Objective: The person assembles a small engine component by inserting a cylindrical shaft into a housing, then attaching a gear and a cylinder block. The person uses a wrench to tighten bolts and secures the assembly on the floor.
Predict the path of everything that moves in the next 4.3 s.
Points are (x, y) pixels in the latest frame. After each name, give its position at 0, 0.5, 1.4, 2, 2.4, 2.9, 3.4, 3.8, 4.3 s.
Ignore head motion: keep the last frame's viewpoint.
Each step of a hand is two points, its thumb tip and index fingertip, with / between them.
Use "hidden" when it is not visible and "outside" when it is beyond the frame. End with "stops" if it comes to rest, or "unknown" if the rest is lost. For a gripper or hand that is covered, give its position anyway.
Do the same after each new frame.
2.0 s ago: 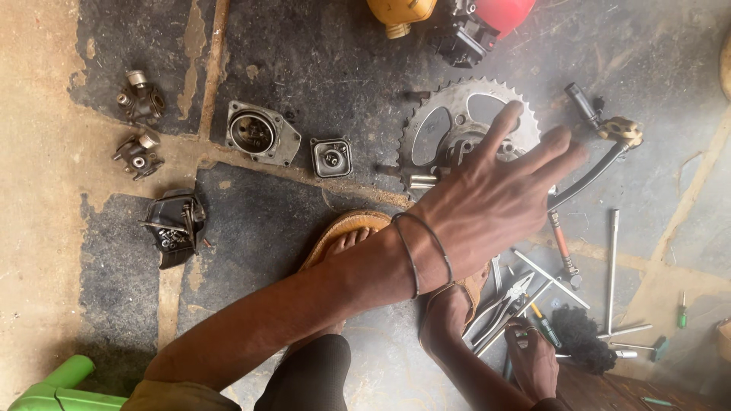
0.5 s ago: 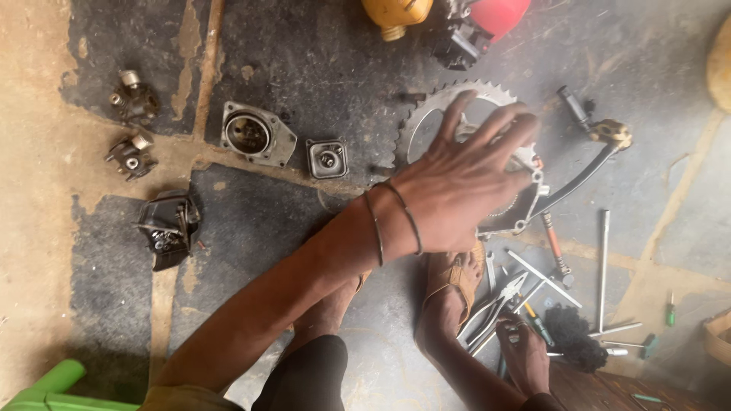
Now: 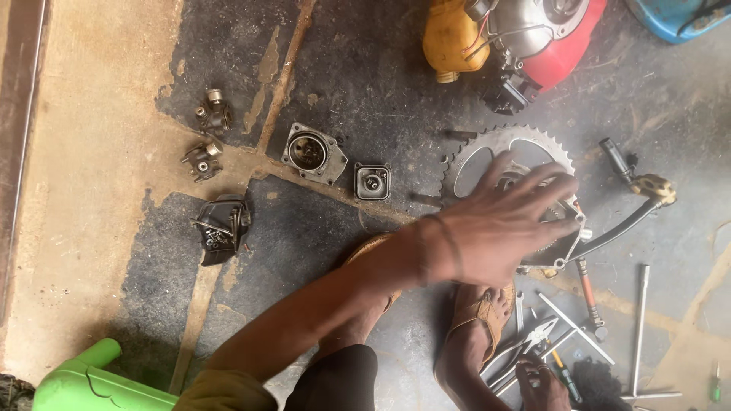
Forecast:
grey metal housing cover with round clutch drum: (312, 154) (312, 154) (422, 163) (620, 216) (595, 212) (576, 212) (564, 216) (558, 211) (554, 215)
left hand: (525, 267)/(587, 218) (305, 181)/(320, 117) (453, 218)/(439, 111) (588, 246)/(620, 155) (574, 242)/(598, 150) (571, 279)/(603, 153) (523, 229)/(535, 176) (516, 225)/(526, 164) (512, 231)/(523, 171)
right hand: (523, 360)/(525, 348) (519, 354)/(522, 342) (597, 334)/(593, 315) (670, 317)/(634, 310) (638, 314)/(608, 310) (579, 273)/(622, 215) (563, 258)/(591, 212) (573, 261)/(631, 233) (602, 276)/(628, 247)

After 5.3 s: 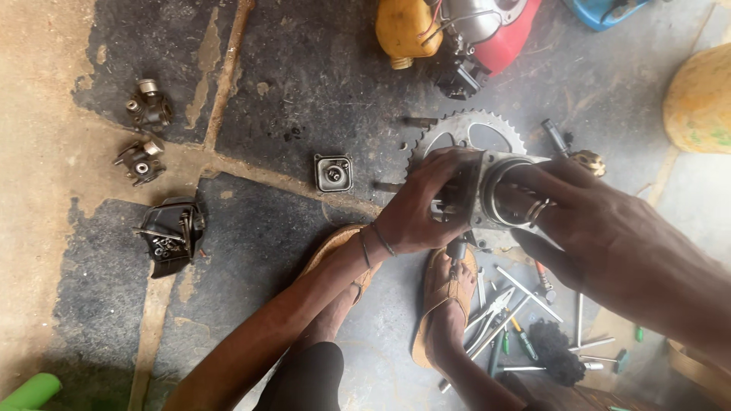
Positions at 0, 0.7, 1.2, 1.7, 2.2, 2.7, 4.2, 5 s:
handful of small metal bolts: hidden hidden (541, 207) (592, 203) hidden hidden hidden hidden
left hand: (478, 215)/(485, 160) (469, 217)/(471, 157) (499, 252)/(500, 162) (519, 244)/(518, 225) (458, 258)/(484, 240) (468, 264)/(489, 246) (485, 268)/(476, 243) (478, 274)/(484, 240)
right hand: (522, 245)/(511, 213) (539, 227)/(495, 207) (546, 207)/(532, 204) (587, 225)/(571, 204) (550, 263)/(542, 255) (550, 257)/(538, 247) (543, 239)/(539, 233) (523, 276)/(551, 259)

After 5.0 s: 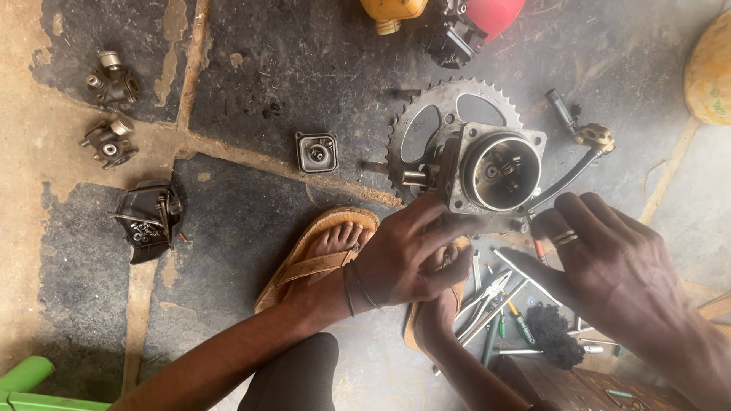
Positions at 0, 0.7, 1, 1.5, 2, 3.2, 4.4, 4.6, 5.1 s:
left hand: (466, 259)/(474, 224) (476, 249)/(472, 224) (478, 261)/(475, 218) (479, 252)/(468, 219) (471, 254)/(473, 229) (442, 235)/(468, 215) (485, 260)/(463, 217) (483, 253)/(469, 222) (485, 263)/(469, 215)
right hand: (514, 261)/(546, 242) (557, 248)/(522, 228) (517, 251)/(539, 229) (526, 251)/(536, 229) (527, 247)/(531, 233) (518, 233)/(520, 223) (534, 270)/(531, 241) (536, 271)/(529, 244) (520, 266)/(518, 239)

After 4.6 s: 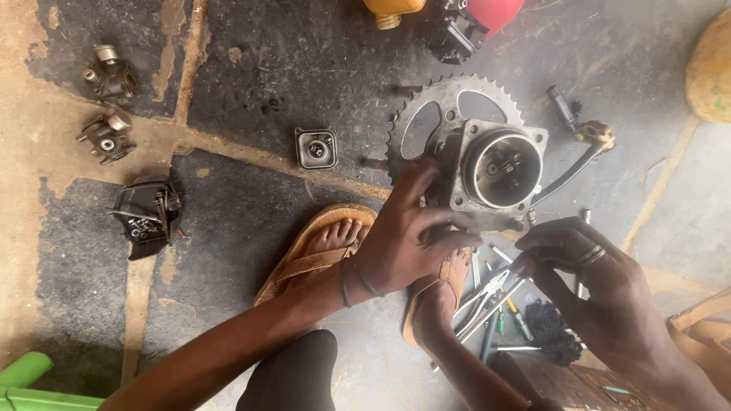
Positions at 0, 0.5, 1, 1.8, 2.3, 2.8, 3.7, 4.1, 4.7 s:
left hand: (480, 251)/(467, 220) (482, 261)/(466, 213) (480, 259)/(482, 222) (400, 227)/(398, 209) (397, 227)/(394, 210) (394, 227)/(390, 212) (389, 229)/(381, 215) stops
right hand: (533, 269)/(526, 242) (517, 265)/(516, 238) (516, 263)/(512, 233) (486, 259)/(479, 232) (507, 244)/(464, 211) (510, 253)/(494, 229) (498, 255)/(501, 232) (500, 257)/(491, 232) (508, 251)/(486, 235)

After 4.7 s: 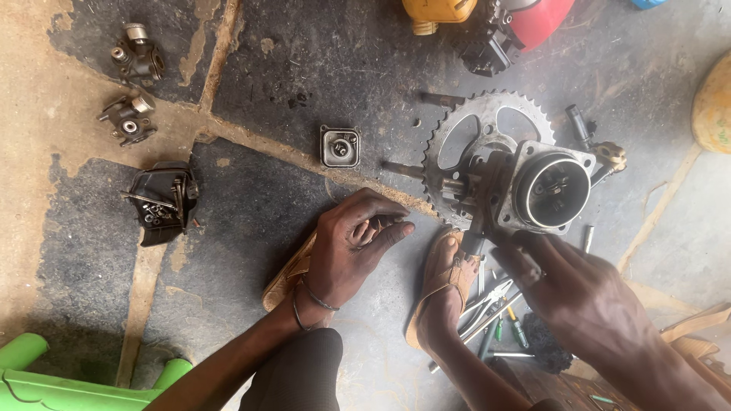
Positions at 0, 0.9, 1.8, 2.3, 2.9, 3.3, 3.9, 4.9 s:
left hand: (410, 231)/(403, 214) (412, 231)/(406, 214) (413, 230)/(408, 214) (415, 230)/(410, 215) (417, 230)/(411, 216) (420, 232)/(414, 216) (425, 232)/(420, 211) (439, 247)/(444, 234)
right hand: (527, 259)/(508, 242) (529, 268)/(500, 245) (527, 263)/(508, 239) (507, 260)/(494, 236) (551, 252)/(540, 240) (546, 253)/(551, 252) (536, 253)/(540, 243) (537, 251)/(532, 236)

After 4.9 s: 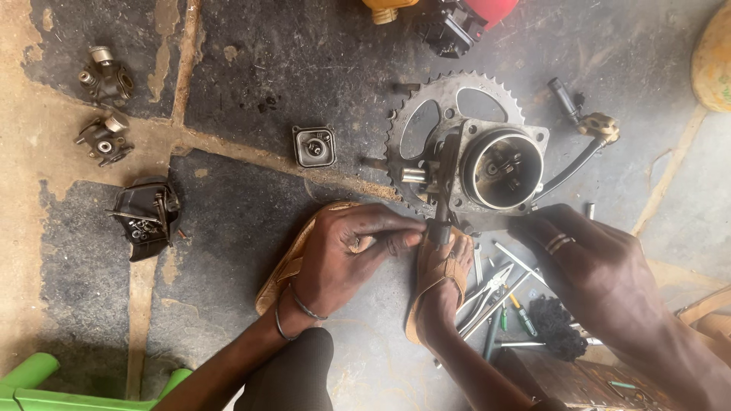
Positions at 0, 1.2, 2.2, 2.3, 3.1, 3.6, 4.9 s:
handful of small metal bolts: (392, 244) (443, 259) hidden hidden hidden hidden hidden
left hand: (413, 242)/(418, 228) (430, 272)/(438, 238) (436, 294)/(433, 269) (435, 293)/(434, 268) (432, 293)/(426, 270) (429, 293)/(422, 274) (440, 287)/(429, 268)
right hand: (520, 237)/(514, 222) (500, 267)/(493, 250) (554, 184)/(555, 161) (557, 184)/(558, 164) (554, 195)/(554, 188) (558, 205)/(549, 183) (562, 174)/(552, 182)

